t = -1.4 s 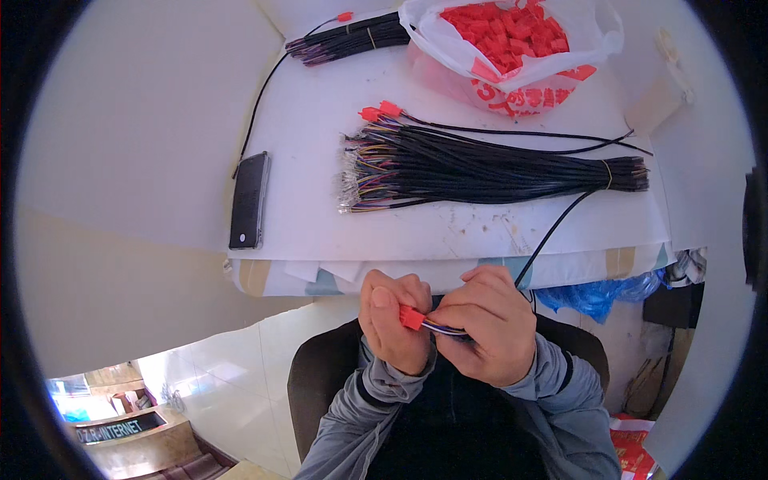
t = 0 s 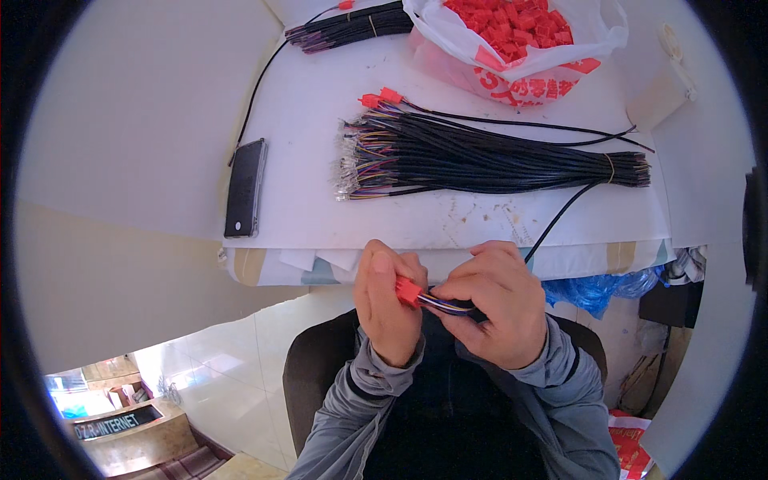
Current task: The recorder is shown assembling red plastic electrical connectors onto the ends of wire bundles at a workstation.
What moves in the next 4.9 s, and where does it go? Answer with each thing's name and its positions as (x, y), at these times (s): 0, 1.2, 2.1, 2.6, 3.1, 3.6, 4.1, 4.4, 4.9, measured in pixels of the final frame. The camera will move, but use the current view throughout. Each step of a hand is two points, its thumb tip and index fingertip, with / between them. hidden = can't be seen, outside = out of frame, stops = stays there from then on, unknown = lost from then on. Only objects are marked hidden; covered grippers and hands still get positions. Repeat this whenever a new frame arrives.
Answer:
red plastic connector: (408, 292) (384, 289) (392, 301) (394, 298) (372, 282) (379, 288) (393, 286) (359, 276) (345, 249)
black cable with colored wires: (538, 245) (532, 238) (533, 239) (533, 241) (523, 244) (516, 243) (508, 241) (512, 240) (531, 219)
left hand: (377, 251)/(399, 276) (345, 268)/(373, 271) (349, 278)/(382, 283) (351, 269)/(386, 280) (329, 265)/(364, 265) (353, 298)/(364, 269) (384, 304)/(377, 253) (378, 290)/(351, 251) (359, 253)/(332, 225)
right hand: (443, 312)/(448, 293) (441, 312)/(451, 295) (440, 319)/(432, 310) (438, 317)/(431, 309) (428, 307)/(436, 290) (418, 309)/(427, 294) (424, 305)/(429, 295) (417, 298)/(420, 282) (457, 252)/(458, 240)

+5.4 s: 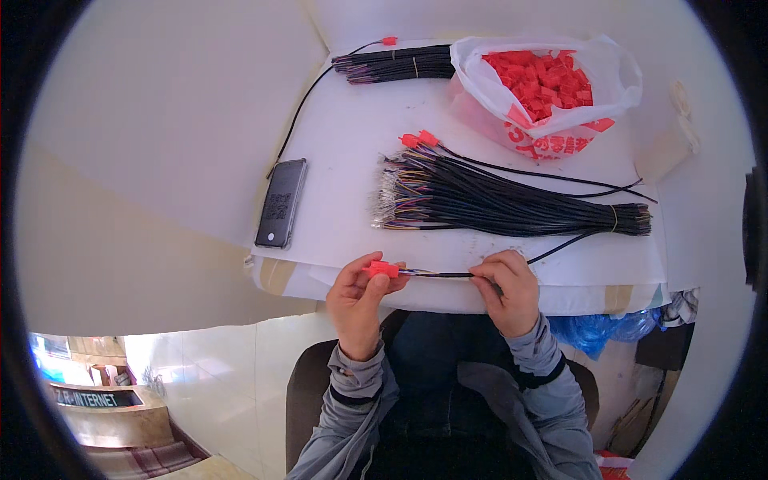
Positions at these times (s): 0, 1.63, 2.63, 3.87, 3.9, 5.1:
red plastic connector: (383, 270) (409, 295) (416, 297) (418, 297) (418, 297) (422, 307)
left hand: (382, 273)/(377, 252) (410, 309)/(403, 272) (421, 308)/(411, 277) (418, 307)/(414, 274) (417, 307)/(413, 275) (423, 321)/(416, 284)
right hand: (476, 281)/(480, 270) (444, 309)/(451, 300) (447, 309)/(454, 300) (448, 316)/(452, 308) (448, 315)/(451, 308) (458, 320)/(462, 313)

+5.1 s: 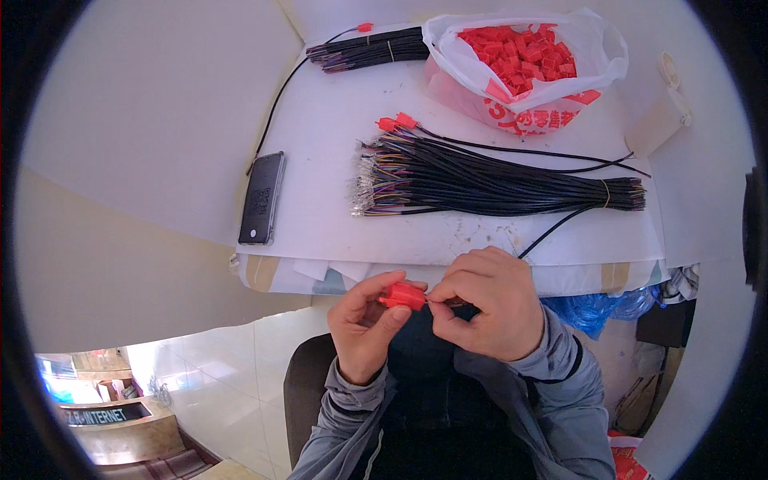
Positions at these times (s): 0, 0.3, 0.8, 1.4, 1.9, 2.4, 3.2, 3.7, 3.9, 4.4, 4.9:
red plastic connector: (406, 296) (411, 298) (410, 296) (405, 295) (404, 292) (404, 292) (405, 293) (383, 283) (367, 267) (363, 235) (364, 233)
black cable with colored wires: (530, 247) (535, 244) (528, 253) (525, 254) (524, 254) (523, 253) (521, 255) (518, 254) (523, 240) (534, 227) (532, 229)
left hand: (407, 310)/(398, 273) (413, 312)/(404, 273) (409, 307)/(403, 272) (406, 303)/(398, 270) (407, 301)/(397, 268) (406, 301)/(396, 268) (411, 303)/(398, 267) (391, 287)/(379, 261) (368, 267)/(363, 246) (370, 240)/(356, 223) (368, 247)/(362, 223)
right hand: (444, 308)/(448, 301) (450, 312)/(453, 302) (446, 305)/(448, 298) (446, 305)/(448, 294) (444, 304)/(448, 296) (446, 304)/(449, 294) (445, 303)/(449, 295) (441, 296)/(445, 279) (465, 275)/(467, 262) (485, 253)/(481, 238) (483, 254)/(479, 238)

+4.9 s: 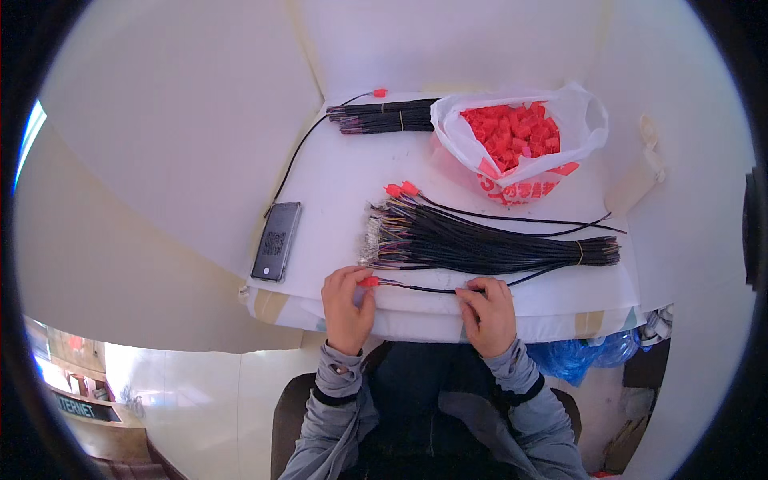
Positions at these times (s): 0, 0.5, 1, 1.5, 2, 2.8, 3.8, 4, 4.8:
black cable with colored wires: (510, 284) (510, 283) (485, 282) stops
red plastic connector: hidden hidden hidden hidden hidden hidden (428, 335) (415, 336) (419, 296)
left hand: (368, 294)/(365, 273) (347, 296)/(349, 273) (355, 291)/(355, 272) (353, 292)/(353, 273) (368, 298)/(372, 275) (369, 299)/(371, 283) (407, 346)/(407, 318) (422, 341)/(420, 321) (431, 303)/(417, 286)
right hand: (468, 305)/(465, 292) (479, 310)/(475, 296) (664, 444)/(644, 460) (579, 437)/(531, 441) unknown

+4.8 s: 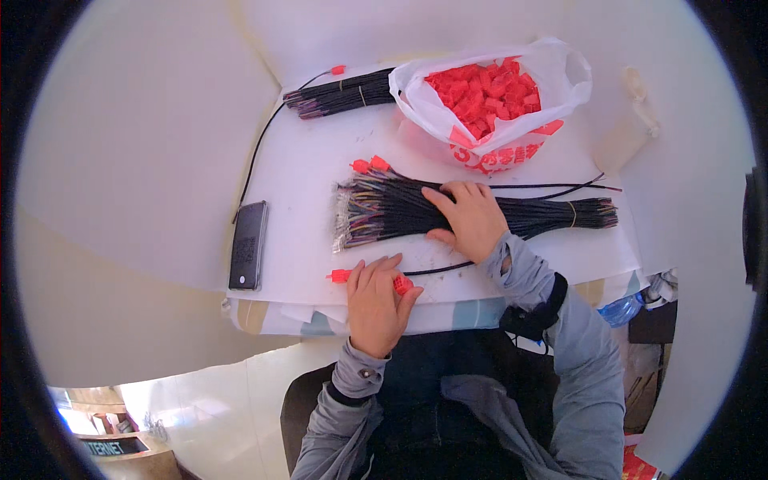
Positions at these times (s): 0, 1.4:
red plastic connector: (402, 284) (390, 323)
left hand: (417, 291)/(399, 275) (390, 324)/(392, 308)
right hand: (435, 236)/(430, 191) (442, 226)/(443, 214)

